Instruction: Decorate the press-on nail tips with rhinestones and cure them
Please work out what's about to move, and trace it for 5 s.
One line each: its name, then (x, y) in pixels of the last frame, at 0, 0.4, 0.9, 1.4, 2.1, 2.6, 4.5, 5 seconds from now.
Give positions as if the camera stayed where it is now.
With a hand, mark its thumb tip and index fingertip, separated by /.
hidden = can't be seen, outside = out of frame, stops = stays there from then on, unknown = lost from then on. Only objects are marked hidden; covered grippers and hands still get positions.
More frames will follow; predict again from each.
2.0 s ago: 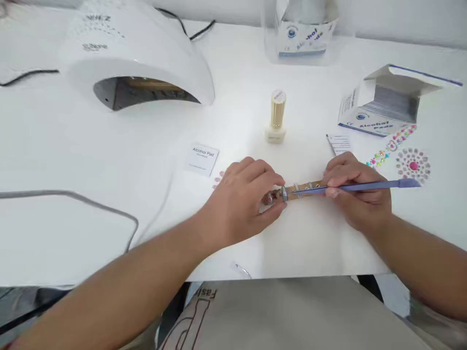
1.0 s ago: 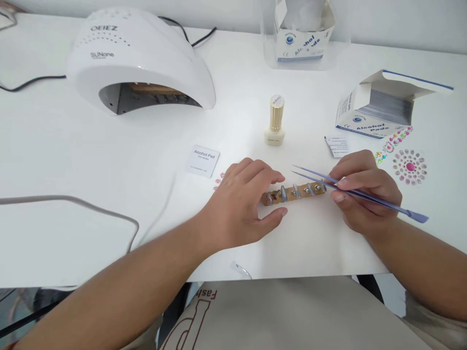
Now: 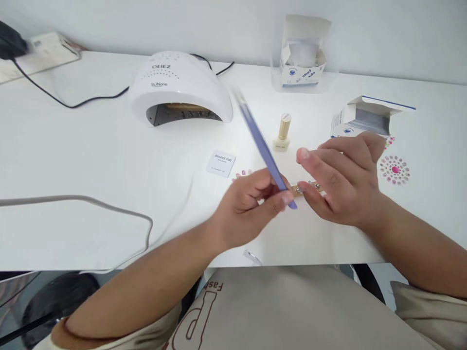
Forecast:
purple tweezers: (264, 148) (250, 211) (249, 197) (252, 202) (252, 200) (214, 171) (421, 184) (411, 178)
clear sheet of pale pink rhinestones: (244, 177) (244, 177) (244, 177) (244, 177) (244, 177) (244, 177) (242, 200) (236, 216)
left hand: (292, 195)/(291, 202) (284, 196)/(288, 196) (282, 192)/(289, 195) (281, 191)/(286, 194) (284, 190)/(285, 195) (274, 181)/(280, 185) (244, 214)/(238, 196) (231, 264)/(232, 234)
right hand: (301, 182)/(286, 162) (290, 202)/(290, 179) (285, 198)/(289, 187) (285, 195)/(291, 190) (285, 195)/(290, 188) (285, 198)/(289, 185) (391, 186)/(354, 169) (392, 179)/(370, 164)

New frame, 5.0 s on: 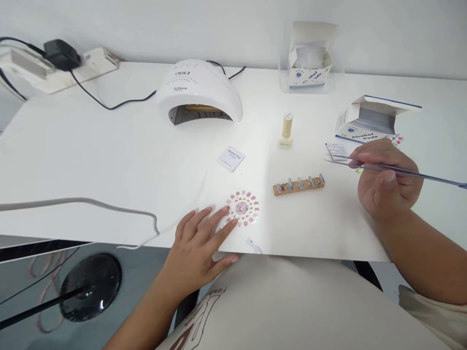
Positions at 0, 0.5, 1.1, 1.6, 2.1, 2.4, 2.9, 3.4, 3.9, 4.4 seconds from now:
purple tweezers: (401, 172) (391, 178) (398, 173) (406, 178) (399, 186) (380, 192) (404, 205) (409, 218) stops
clear sheet of pale pink rhinestones: (242, 208) (227, 235) (258, 205) (308, 174) (310, 167) (303, 171) (309, 197) (309, 201) (310, 205) (312, 206)
left hand: (235, 252)/(237, 223) (214, 248)/(223, 246) (236, 210)/(249, 213) (295, 182)/(297, 192) (291, 177)/(287, 138) (297, 175)/(287, 150) (302, 201)/(308, 183) (311, 207)/(302, 198) (308, 211)/(319, 197) (309, 209)/(320, 199)
right hand: (384, 174)/(363, 159) (383, 180)/(360, 166) (406, 176)/(370, 168) (414, 187)/(384, 180) (383, 193)/(359, 181) (369, 205)/(346, 189) (390, 222)/(359, 196) (390, 238)/(358, 207) (392, 239)/(364, 218) (388, 233)/(357, 209)

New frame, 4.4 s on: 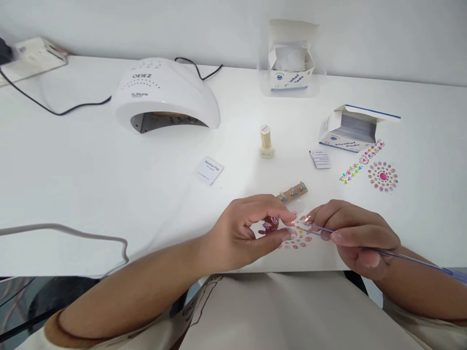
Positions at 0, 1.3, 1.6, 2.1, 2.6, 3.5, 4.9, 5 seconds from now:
purple tweezers: (385, 252) (372, 231) (368, 227) (373, 230) (365, 221) (362, 219) stops
left hand: (288, 234)/(298, 226) (288, 236)/(299, 232) (288, 237)/(299, 231) (288, 238)/(298, 232) (287, 239)/(298, 232) (288, 239)/(299, 235) stops
right hand: (365, 264)/(334, 241) (377, 246)/(331, 235) (375, 241)/(332, 233) (375, 247)/(331, 237) (375, 232)/(332, 232) (374, 229)/(335, 232) stops

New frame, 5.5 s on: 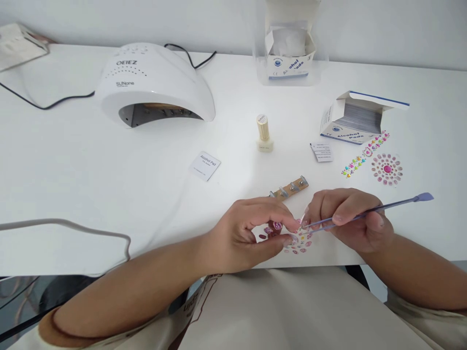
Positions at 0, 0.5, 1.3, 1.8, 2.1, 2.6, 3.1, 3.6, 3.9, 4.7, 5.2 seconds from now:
purple tweezers: (366, 212) (372, 219) (367, 214) (368, 214) (372, 219) (367, 215) (366, 213) (361, 210) (362, 210) (362, 203) (345, 179)
clear sheet of pale pink rhinestones: (293, 233) (293, 234) (293, 235) (293, 235) (293, 235) (293, 236) (294, 237) (292, 237) (292, 236) (265, 207) (240, 183)
left hand: (290, 239)/(302, 235) (290, 238)/(303, 235) (291, 241)/(303, 239) (292, 241)/(304, 239) (291, 240)/(304, 239) (292, 241)/(304, 240) (291, 241)/(304, 239) (290, 239)/(302, 237) (289, 239)/(301, 236) (266, 208)/(267, 197) (232, 179)/(229, 169)
right hand: (382, 219)/(337, 228) (383, 233)/(336, 232) (382, 223)/(338, 236) (385, 224)/(341, 237) (384, 232)/(338, 239) (383, 226)/(338, 239) (373, 221)/(331, 228) (362, 216)/(338, 222) (361, 216)/(347, 226) (368, 202)/(357, 213) (340, 177)/(340, 177)

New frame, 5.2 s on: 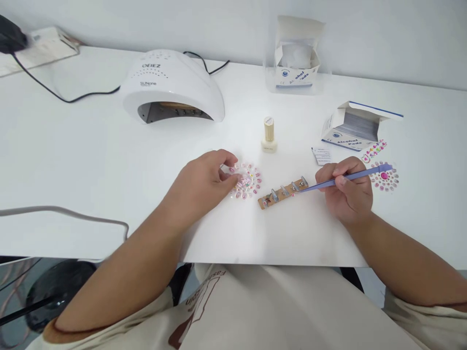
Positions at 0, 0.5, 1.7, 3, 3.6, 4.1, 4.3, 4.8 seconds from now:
purple tweezers: (343, 179) (335, 176) (325, 182) (325, 182) (320, 176) stops
clear sheet of pale pink rhinestones: (244, 180) (240, 170) stops
left hand: (237, 176)/(235, 166) (275, 207)/(277, 186) (275, 199)/(276, 188) stops
right hand: (338, 177)/(338, 177) (327, 175)/(327, 177) (314, 184)/(313, 186) (314, 184)/(312, 183) (314, 178)/(312, 177) (322, 174)/(319, 174) (322, 174)/(319, 173) (313, 178)/(310, 177)

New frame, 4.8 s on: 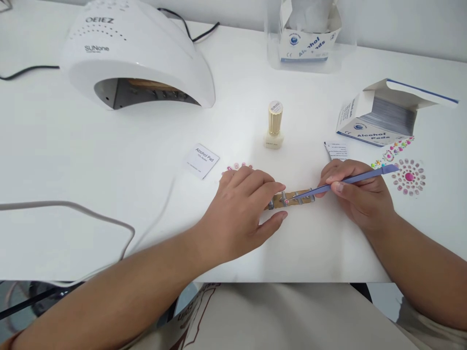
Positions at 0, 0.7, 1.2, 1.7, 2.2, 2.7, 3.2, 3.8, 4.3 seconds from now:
purple tweezers: (345, 182) (336, 175) (335, 175) (338, 177) (336, 176) stops
right hand: (332, 186)/(329, 185) (325, 176)/(324, 179) stops

